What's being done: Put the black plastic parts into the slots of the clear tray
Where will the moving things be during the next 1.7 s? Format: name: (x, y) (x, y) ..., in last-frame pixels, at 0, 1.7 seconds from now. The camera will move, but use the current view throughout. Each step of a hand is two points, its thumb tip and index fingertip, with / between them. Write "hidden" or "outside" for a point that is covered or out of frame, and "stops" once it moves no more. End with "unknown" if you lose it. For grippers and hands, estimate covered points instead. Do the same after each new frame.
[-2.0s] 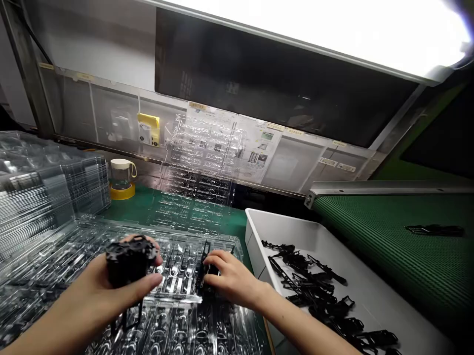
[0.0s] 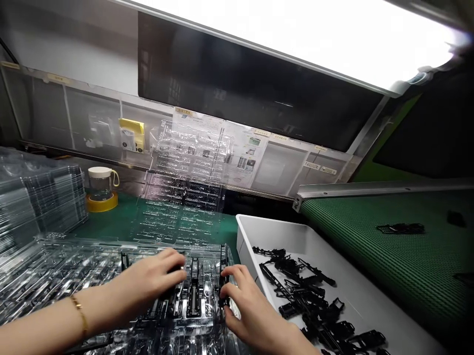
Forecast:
black plastic part: (224, 279) (214, 278)
right hand: (232, 308)/(222, 302) (187, 312)/(180, 315)

